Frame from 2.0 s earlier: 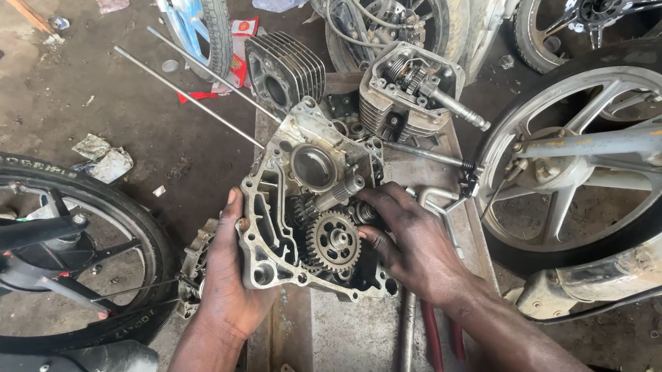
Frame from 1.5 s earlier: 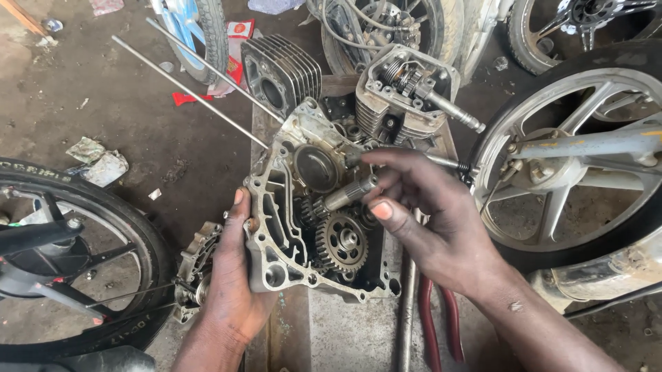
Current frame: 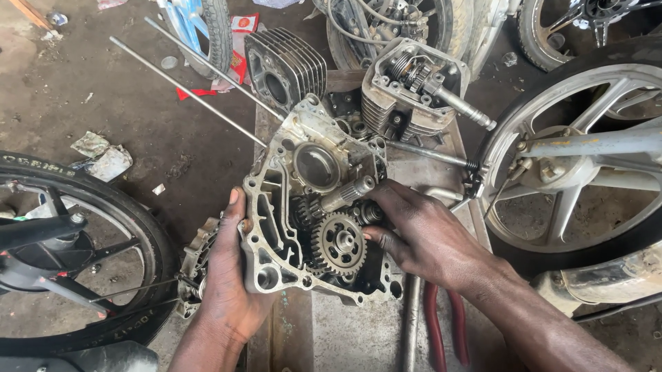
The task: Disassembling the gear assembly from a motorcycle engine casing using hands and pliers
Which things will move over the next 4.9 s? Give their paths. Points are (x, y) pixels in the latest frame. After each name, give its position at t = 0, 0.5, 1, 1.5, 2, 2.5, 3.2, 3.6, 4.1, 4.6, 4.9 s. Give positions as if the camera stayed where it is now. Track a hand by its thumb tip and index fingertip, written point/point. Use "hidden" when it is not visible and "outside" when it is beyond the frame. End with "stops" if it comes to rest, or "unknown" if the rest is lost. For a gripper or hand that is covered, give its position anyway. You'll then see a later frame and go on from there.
right hand: (363, 232)/(360, 198) (363, 208)/(345, 180) (388, 195)/(363, 168) (365, 231)/(360, 198) (380, 216)/(371, 173) (354, 197)/(354, 189) (361, 197)/(353, 188) (367, 194)/(364, 194) (369, 239)/(355, 197) (370, 237)/(358, 198) (385, 215)/(363, 165)

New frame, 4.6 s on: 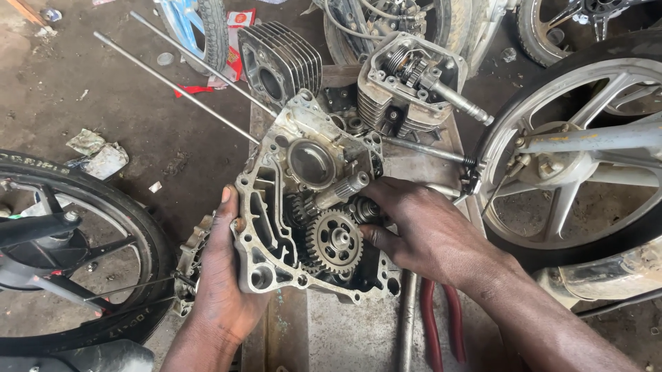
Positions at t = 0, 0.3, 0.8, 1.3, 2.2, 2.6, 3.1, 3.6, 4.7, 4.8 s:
metal engine casing half with gears: (307, 209) (309, 208) (312, 209) (311, 209) (314, 212) (329, 215) (316, 204) stops
left hand: (230, 193)/(271, 183) (231, 191)/(278, 181) (234, 191)/(284, 178) (234, 191)/(281, 176) (273, 250)/(300, 248) (288, 259)/(291, 248) (273, 238)/(276, 225) (273, 239)/(275, 232) (281, 232)/(283, 225) (267, 220)/(282, 225)
right hand: (364, 233)/(352, 194) (379, 211)/(356, 160) (348, 192)/(352, 175) (353, 195)/(345, 179) (358, 187)/(361, 192) (373, 186)/(375, 201) (383, 199)/(377, 183) (384, 187)/(386, 189) (368, 254)/(382, 221) (369, 251)/(370, 199)

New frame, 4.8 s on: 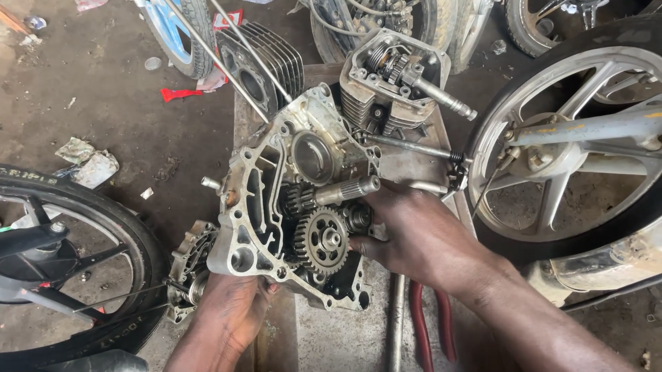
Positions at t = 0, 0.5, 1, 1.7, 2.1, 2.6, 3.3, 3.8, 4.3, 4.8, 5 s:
left hand: (250, 222)/(266, 226) (269, 292)/(273, 284) (289, 304)/(292, 299) (281, 304)/(284, 298) (278, 297)/(282, 292) (275, 279)/(278, 273) (266, 258)/(274, 248) (268, 240)/(268, 217) (265, 242)/(271, 235) (259, 223)/(263, 221) (264, 223)/(269, 222)
right hand: (352, 250)/(353, 196) (358, 240)/(347, 198) (359, 241)/(357, 204) (358, 238)/(353, 207) (357, 237)/(361, 212) (359, 231)/(363, 217) (356, 234)/(356, 216) (356, 232)/(360, 221) (354, 233)/(357, 219) (389, 195)/(376, 174) (354, 188)/(407, 211)

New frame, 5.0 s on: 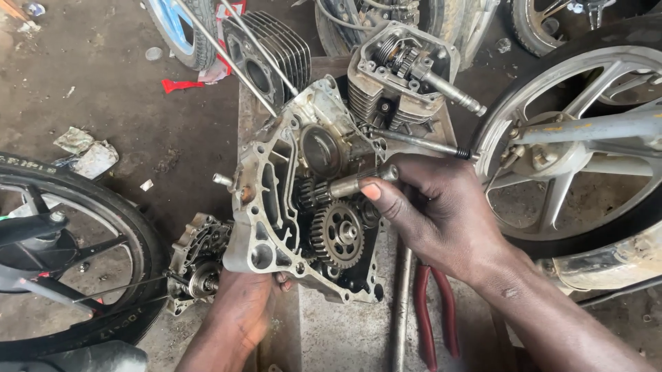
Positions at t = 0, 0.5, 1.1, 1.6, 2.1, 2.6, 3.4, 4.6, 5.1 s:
metal engine casing half with gears: (310, 194) (315, 191) (316, 193) (315, 197) (315, 197) (320, 205) (326, 197) (323, 197) (320, 198)
left hand: (268, 219)/(272, 218) (281, 216)/(289, 216) (268, 224)/(281, 229) (259, 223)/(278, 224) (249, 220)/(286, 224) (308, 270)/(302, 260) (275, 227)/(306, 240) (290, 247)/(293, 258) (281, 243)/(288, 239)
right hand: (368, 187)/(421, 212) (372, 190)/(358, 172) (397, 216)/(377, 178) (369, 195)/(362, 179) (372, 203)/(357, 174) (362, 208)/(351, 179) (388, 206)/(374, 172) (381, 232)/(374, 199) (376, 234)/(375, 202)

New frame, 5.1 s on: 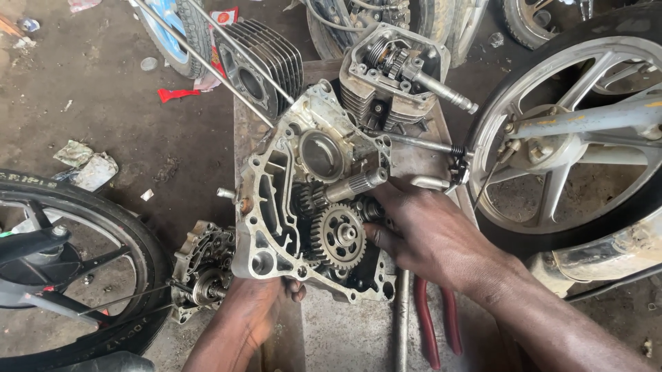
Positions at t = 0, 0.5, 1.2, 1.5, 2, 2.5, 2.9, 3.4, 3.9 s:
metal engine casing half with gears: (313, 198) (311, 190) (295, 190) (301, 194) (308, 194) (313, 196) (313, 195) stops
left hand: (277, 245)/(284, 241) (263, 243)/(295, 259) (248, 263)/(266, 273) (245, 267)/(262, 277) (264, 273)/(279, 283) (264, 274)/(279, 285) (263, 270)/(277, 282) (260, 243)/(277, 260) (252, 237)/(271, 259)
right hand: (369, 231)/(368, 200) (363, 231)/(358, 195) (351, 224)/(363, 202) (353, 224)/(368, 220) (353, 224)/(368, 218) (358, 230)/(347, 184) (358, 231)/(355, 195) (358, 233)/(362, 200) (356, 225)/(366, 217)

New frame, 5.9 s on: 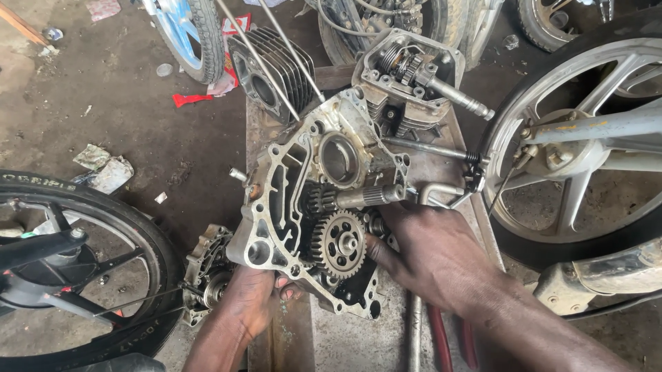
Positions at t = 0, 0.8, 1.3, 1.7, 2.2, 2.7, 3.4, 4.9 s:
metal engine casing half with gears: (320, 204) (303, 207) (308, 213) (310, 213) (304, 211) stops
right hand: (368, 241)/(387, 232) (367, 258)/(355, 222) (377, 263)/(383, 256) (375, 259)/(367, 236) (368, 257)/(352, 224) (371, 254)/(353, 224) (373, 255)/(367, 238) (371, 257)/(374, 243)

